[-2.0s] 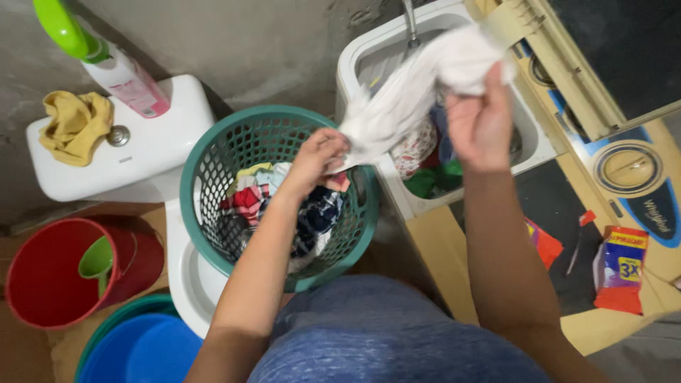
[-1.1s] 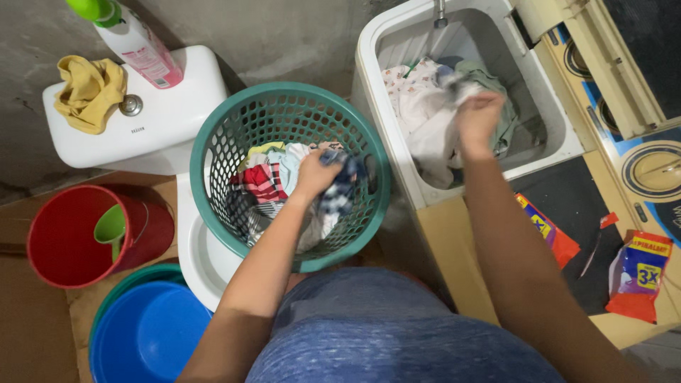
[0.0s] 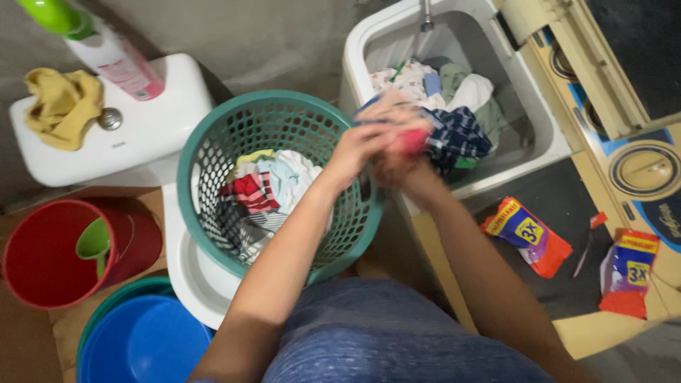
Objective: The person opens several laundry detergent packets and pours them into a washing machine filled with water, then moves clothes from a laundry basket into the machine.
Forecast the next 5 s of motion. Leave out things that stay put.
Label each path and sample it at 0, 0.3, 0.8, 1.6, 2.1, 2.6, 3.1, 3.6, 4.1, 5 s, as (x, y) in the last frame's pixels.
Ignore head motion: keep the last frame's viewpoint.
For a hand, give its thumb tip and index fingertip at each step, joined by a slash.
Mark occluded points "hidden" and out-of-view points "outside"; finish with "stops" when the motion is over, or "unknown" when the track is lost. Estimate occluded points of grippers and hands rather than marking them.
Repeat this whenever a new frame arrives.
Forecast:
peach garment with navy trim: (396, 122) (459, 87) (438, 121) hidden hidden hidden hidden hidden hidden hidden
white garment with grey striped panel: (293, 207) (311, 203) (313, 213) (462, 101) (423, 135) stops
pale blue garment: (287, 176) (287, 176) (287, 176) (287, 176) (300, 201) (315, 186) (436, 100) (467, 116) stops
red plaid garment: (253, 191) (253, 191) (253, 191) (253, 191) (253, 191) (253, 191) (253, 191) (266, 192) (324, 200) (520, 87)
left hand: (384, 137)/(389, 131) (304, 159)/(290, 147) (324, 189)/(312, 194) (426, 121)/(423, 112) (284, 198)/(267, 178) (314, 213)/(324, 193) (342, 116)/(337, 97) (284, 187)/(280, 184) (335, 169)/(333, 160) (351, 130)/(350, 124)
right hand: (386, 160)/(381, 149) (451, 113)/(459, 103) (384, 187)/(375, 174) (493, 124)/(510, 124) (412, 159)/(402, 154) (385, 175)/(375, 171) (449, 115)/(448, 99) (418, 163)/(413, 156) (328, 190)/(329, 167) (491, 107)/(477, 107)

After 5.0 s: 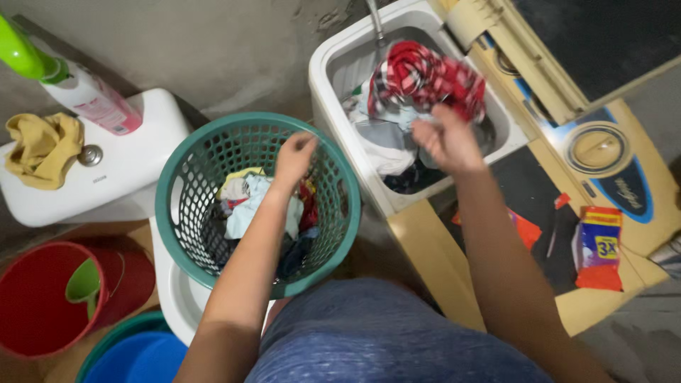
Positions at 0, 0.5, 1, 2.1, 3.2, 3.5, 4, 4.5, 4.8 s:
red plaid garment: (428, 83) (375, 81) (375, 81) (375, 81) hidden hidden hidden hidden hidden
pale blue shirt: (255, 207) (284, 191) (421, 57) (382, 129) (382, 129) (382, 129) hidden hidden hidden
blue cartoon-print shirt: (297, 236) (297, 236) (297, 236) (333, 150) (396, 98) (396, 98) hidden hidden hidden
dark grey shirt: hidden hidden hidden (272, 233) (299, 200) (324, 130) (392, 103) stops
left hand: (315, 142)/(313, 136) (315, 183)/(315, 174) (290, 170)/(284, 169) (284, 166)/(270, 154) (325, 173)/(324, 177) (322, 173)/(294, 134) (341, 221)/(327, 208) (322, 233)/(314, 222) (315, 232)/(306, 217)
right hand: (438, 107)/(427, 109) (358, 182)/(352, 171) (437, 88)/(441, 78) (353, 135)/(340, 128) (329, 211)/(322, 184) (361, 144)/(347, 142) (426, 137)/(417, 145) (386, 163)/(375, 161) (381, 178)/(369, 177)

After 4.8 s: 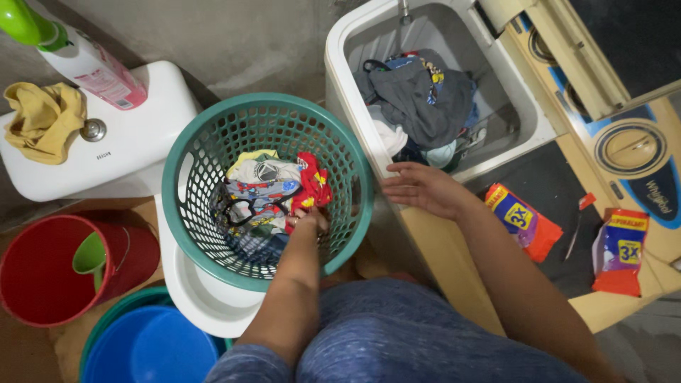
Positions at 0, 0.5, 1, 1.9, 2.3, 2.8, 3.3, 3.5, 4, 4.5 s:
red cartoon-print garment: (311, 188) (356, 131) (395, 115) (395, 115) (395, 115) (395, 115) (395, 115) (395, 115) (395, 115) hidden
grey car-print garment: (255, 202) (255, 202) (252, 195) (433, 58) (367, 72) stops
small white garment: hidden hidden (293, 182) (293, 182) (324, 173) (448, 61) (412, 73) (412, 73) (412, 73) hidden
cream garment: (264, 171) (264, 171) (264, 171) (264, 171) (264, 171) (264, 171) (269, 175) (336, 136) (417, 71) (404, 54)
dark green garment: hidden hidden hidden hidden (259, 156) (259, 156) (259, 156) (259, 156) (287, 180) (337, 152)
left hand: (324, 220)/(314, 206) (343, 139)/(341, 129) (285, 178)/(281, 179) (287, 149)/(275, 134) (311, 160)/(313, 156) (308, 130)/(295, 118) (307, 166)/(306, 169) (366, 139)/(376, 131) (275, 180)/(243, 179) (353, 153)/(357, 156)
right hand: (401, 171)/(388, 168) (357, 184)/(362, 152) (408, 141)/(400, 141) (441, 91)/(437, 83) (397, 160)/(398, 145) (440, 109)/(444, 99) (386, 161)/(380, 153) (353, 174)/(368, 138) (414, 138)/(415, 129) (368, 176)/(370, 153)

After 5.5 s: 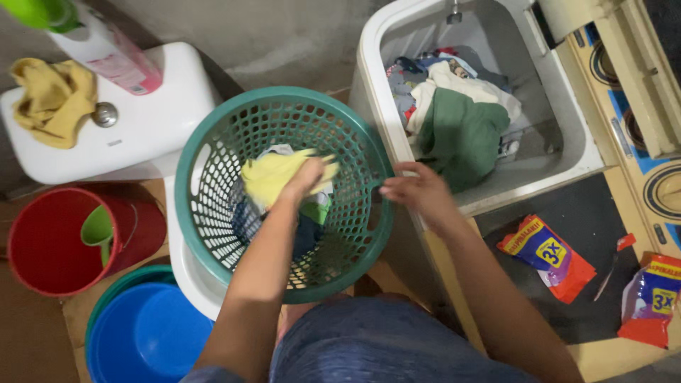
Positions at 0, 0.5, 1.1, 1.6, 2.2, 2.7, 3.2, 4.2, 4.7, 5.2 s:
yellow shirt with green trim: (282, 176) (478, 81) (417, 91) stops
grey Mickey Mouse shirt: (314, 194) (314, 194) (303, 183) (473, 81) (475, 106) (475, 106) hidden hidden hidden hidden
light blue striped garment: hidden hidden (270, 172) (270, 172) (270, 182) (439, 105) (472, 110) stops
bright green garment: (315, 211) (315, 211) (315, 211) (315, 211) (315, 211) (315, 211) (302, 195) (453, 125) (427, 105) (401, 68)
left hand: (326, 166)/(330, 173) (319, 129)/(323, 122) (312, 189)/(300, 190) (360, 106)/(362, 96) (289, 198)/(274, 194) (423, 147)/(428, 138) (288, 170)/(268, 163) (412, 154)/(433, 129) (298, 162)/(300, 162) (303, 197)/(283, 170)
right hand: (403, 175)/(396, 167) (461, 116)/(471, 105) (429, 163)/(424, 154) (462, 121)/(475, 104) (436, 162)/(432, 153) (444, 136)/(462, 116) (420, 162)/(439, 138) (468, 126)/(452, 109) (438, 152)/(449, 132) (355, 191)/(351, 183)

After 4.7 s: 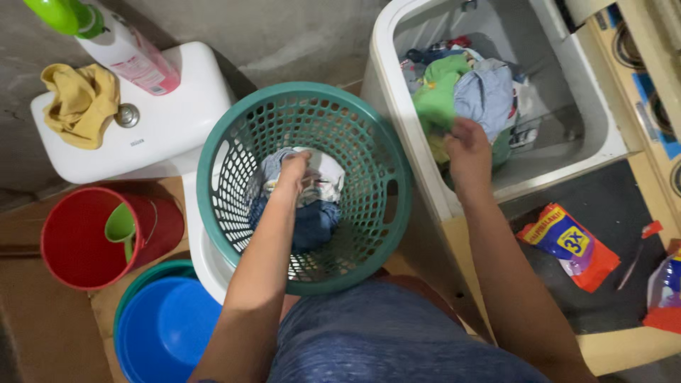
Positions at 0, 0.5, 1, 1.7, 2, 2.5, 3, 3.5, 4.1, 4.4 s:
bright green garment: (438, 94) (411, 56) (411, 56) (411, 56) (411, 56) (411, 56) (411, 56) hidden hidden hidden
white garment with colourful print: (317, 187) (312, 180) (344, 160) (469, 102) (428, 107) (428, 107) (428, 107) (428, 107) hidden hidden
white garment with grey print: hidden hidden hidden (324, 176) (301, 171) (294, 169) (518, 56) (429, 88) stops
denim-blue garment: (309, 223) (309, 223) (309, 223) (309, 223) (309, 223) (309, 223) (309, 223) (309, 223) (310, 224) (347, 152)
black garment: hidden hidden hidden hidden hidden hidden (298, 174) (298, 174) (312, 186) (347, 157)
left hand: (308, 154)/(310, 155) (314, 190)/(293, 163) (337, 150)/(349, 149) (348, 109)/(339, 88) (287, 172)/(276, 162) (296, 167)/(254, 152) (478, 68)/(480, 30) (265, 180)/(268, 154) (265, 195)/(264, 182) (288, 151)/(276, 151)
right hand: (451, 140)/(462, 119) (367, 182)/(363, 173) (353, 192)/(353, 171) (431, 122)/(428, 109) (320, 172)/(322, 147) (316, 161)/(308, 156) (497, 105)/(528, 77) (319, 176)/(315, 166) (288, 215)/(294, 213) (358, 146)/(349, 145)

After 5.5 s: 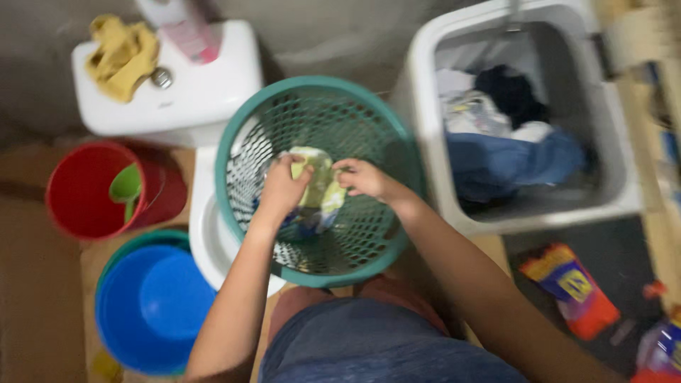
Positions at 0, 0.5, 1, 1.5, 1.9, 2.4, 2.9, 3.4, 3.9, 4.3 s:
pale yellow-green garment: (319, 183) (306, 186) (341, 155) (582, 117) (493, 168) stops
white garment with blue and red print: hidden hidden hidden (311, 190) (311, 190) (301, 174) (317, 163) (498, 116) (475, 147) (475, 147)
small grey cartoon-print garment: hidden hidden hidden (320, 222) (320, 222) (320, 222) (320, 222) (320, 222) (300, 180) (297, 181)
left hand: (310, 168)/(300, 160) (293, 215)/(283, 206) (330, 188)/(301, 149) (506, 135)/(536, 100) (367, 146)/(368, 134) (280, 210)/(281, 201) (316, 184)/(290, 148) (451, 120)/(436, 70) (292, 197)/(286, 186) (290, 209)/(280, 189)
right hand: (339, 178)/(335, 170) (309, 205)/(301, 181) (348, 151)/(341, 137) (619, 165)/(633, 141) (436, 159)/(438, 144) (305, 193)/(298, 166) (337, 139)/(331, 141) (544, 142)/(590, 125) (316, 192)/(316, 180) (299, 196)/(303, 189)

